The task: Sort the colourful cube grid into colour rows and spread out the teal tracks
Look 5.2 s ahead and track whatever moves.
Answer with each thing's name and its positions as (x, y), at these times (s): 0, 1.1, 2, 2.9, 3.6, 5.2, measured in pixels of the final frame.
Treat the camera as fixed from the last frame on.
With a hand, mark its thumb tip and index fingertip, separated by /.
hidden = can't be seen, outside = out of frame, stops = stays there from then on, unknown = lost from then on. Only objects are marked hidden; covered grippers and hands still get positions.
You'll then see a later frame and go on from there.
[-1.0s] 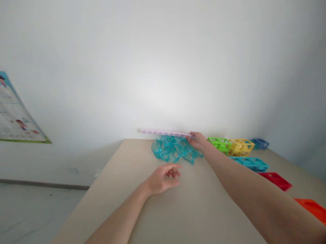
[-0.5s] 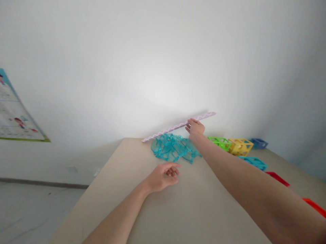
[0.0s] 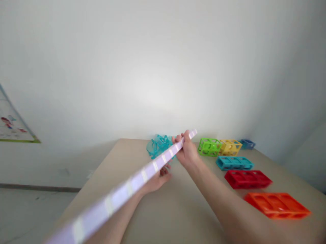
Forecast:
purple and white snake puzzle: (153, 167) (162, 201) (162, 205) (172, 207) (183, 199) (184, 193)
left hand: (172, 176)/(173, 164) (157, 154)/(160, 158) (157, 153)/(160, 158) (157, 154)/(162, 163) (160, 163)/(161, 157) (161, 158)/(162, 171)
right hand: (186, 130)/(182, 136) (159, 168)/(151, 179) (160, 167)/(151, 178) (159, 166)/(153, 176) (167, 161)/(170, 175) (164, 165)/(164, 173)

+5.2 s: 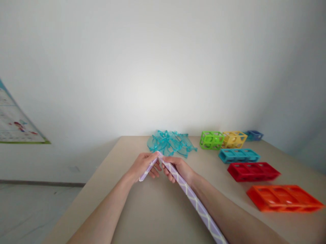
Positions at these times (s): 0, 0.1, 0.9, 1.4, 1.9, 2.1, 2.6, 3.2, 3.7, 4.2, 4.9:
purple and white snake puzzle: (183, 186) (183, 188) (161, 193) (154, 194) (153, 194) (152, 194) (162, 189) (157, 162) (156, 168) (156, 170) (158, 170)
left hand: (159, 152)/(161, 165) (161, 154)/(163, 165) (158, 150)/(160, 160) (148, 144)/(154, 149) (141, 142)/(147, 150) (141, 142)/(147, 150) (142, 145)/(146, 152) (134, 140)/(141, 148) (136, 140)/(145, 148) (142, 142)/(149, 154) (163, 157)/(163, 156)
right hand: (163, 159)/(162, 167) (162, 160)/(163, 168) (156, 161)/(155, 175) (144, 182)/(150, 192) (142, 178)/(149, 197) (142, 178)/(148, 201) (149, 185)/(151, 192) (156, 171)/(154, 171) (156, 166)/(154, 168) (156, 165)/(158, 171) (162, 158)/(163, 153)

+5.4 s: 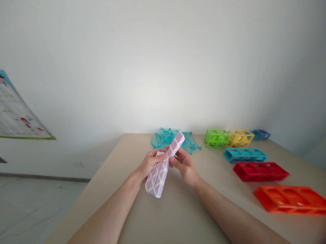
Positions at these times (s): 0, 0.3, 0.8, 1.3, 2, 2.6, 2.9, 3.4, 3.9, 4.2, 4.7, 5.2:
purple and white snake puzzle: (159, 173) (159, 173) (162, 165) (165, 173) (163, 171) (164, 172) (163, 174) (158, 153) (157, 159) (158, 163) (157, 157) (176, 148)
left hand: (168, 156)/(169, 154) (168, 155)/(170, 157) (164, 149)/(166, 149) (166, 151)/(166, 160) (163, 149)/(161, 158) (166, 151)/(164, 159) (166, 152)/(165, 159) (150, 141)/(152, 146) (154, 142)/(153, 140) (149, 142)/(163, 147) (143, 142)/(159, 143) (158, 151)/(174, 148)
right hand: (169, 157)/(167, 151) (172, 154)/(168, 152) (175, 148)/(172, 150) (168, 152)/(170, 154) (172, 158)/(168, 158) (166, 155)/(165, 151) (166, 158)/(163, 154) (170, 155)/(164, 145) (159, 164)/(158, 163) (159, 168)/(158, 173) (154, 171)/(159, 157) (174, 155)/(180, 135)

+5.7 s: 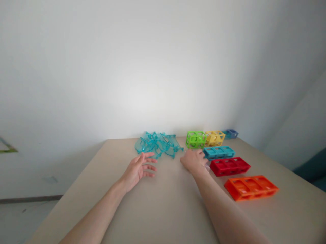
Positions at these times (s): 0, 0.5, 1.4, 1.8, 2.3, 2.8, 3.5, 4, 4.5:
purple and white snake puzzle: (178, 158) (198, 163) stops
straight teal track piece: hidden hidden hidden hidden hidden hidden (167, 137) (171, 137) (172, 131)
straight teal track piece: hidden hidden hidden hidden hidden hidden (167, 136) (172, 134) (173, 131)
pile of teal track pieces: (157, 144) (157, 144) (153, 144) (152, 145) (147, 144) stops
left hand: (145, 153)/(154, 155) (143, 157)/(141, 147) (148, 158)/(147, 151) stops
right hand: (189, 156)/(191, 154) (164, 152)/(160, 142) (166, 148)/(167, 145) (167, 146)/(167, 145) (171, 149)/(172, 143) (169, 149)/(170, 142) (174, 144)/(172, 141) (179, 141)/(177, 139) (175, 140)/(174, 137)

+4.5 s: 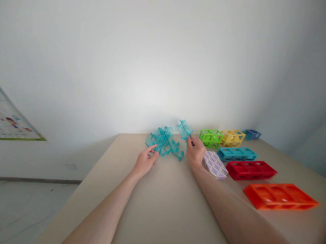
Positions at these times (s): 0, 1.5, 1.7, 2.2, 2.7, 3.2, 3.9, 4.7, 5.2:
straight teal track piece: (184, 129) (154, 142) (155, 143) (159, 147) (147, 144) (155, 149) (153, 150) (152, 152) (155, 151)
straight teal track piece: (185, 128) (157, 141) (158, 142) (163, 147) (168, 146) (163, 148) (166, 150) stops
curved teal track piece: (177, 154) (182, 142) (177, 146) (181, 149) stops
left hand: (159, 152)/(158, 146) (157, 152)/(157, 146) (161, 153)/(159, 149) (160, 150)/(163, 152) (152, 145)/(156, 148) (158, 149)/(161, 153) (156, 148)/(157, 149) (161, 152)/(159, 150) (157, 149)/(160, 150)
right hand: (188, 138)/(187, 135) (183, 145)/(185, 147) (183, 144)/(185, 145) (165, 149)/(164, 144) (168, 147)/(169, 141) (164, 150)/(163, 145) (167, 149)/(163, 147) (165, 151)/(160, 151) (163, 153)/(164, 158)

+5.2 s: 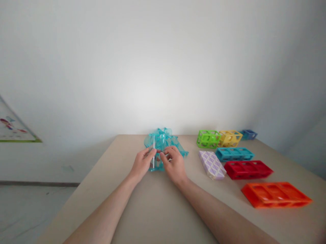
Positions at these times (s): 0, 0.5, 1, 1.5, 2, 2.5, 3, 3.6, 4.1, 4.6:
straight teal track piece: (154, 152) (154, 153) (156, 154) (149, 147) (145, 146) (156, 149) (187, 144) stops
straight teal track piece: (163, 152) (164, 154) (162, 154) (151, 147) (146, 145) (158, 148) (187, 143) stops
curved teal track piece: (181, 149) (181, 149) (181, 149) (173, 144) (161, 137) (163, 143) (166, 151) (166, 151) (163, 149) (162, 149)
pile of teal track pieces: (160, 139) (160, 139) (160, 139) (161, 141) (153, 139) (149, 139) stops
left hand: (156, 149)/(159, 150) (159, 152)/(161, 149) (159, 152)/(162, 147) (148, 145)/(149, 142) (144, 144)/(144, 141) (154, 148)/(154, 142) (162, 155)/(164, 149) (159, 151)/(160, 151) (155, 152)/(153, 146) (156, 152)/(153, 148)
right hand: (162, 153)/(164, 158) (163, 151)/(163, 157) (162, 152)/(163, 156) (176, 143)/(180, 138) (161, 143)/(162, 140) (158, 161)/(162, 144) (186, 149)/(186, 146) (175, 149)/(175, 140) (165, 160)/(164, 151) (164, 157)/(165, 149)

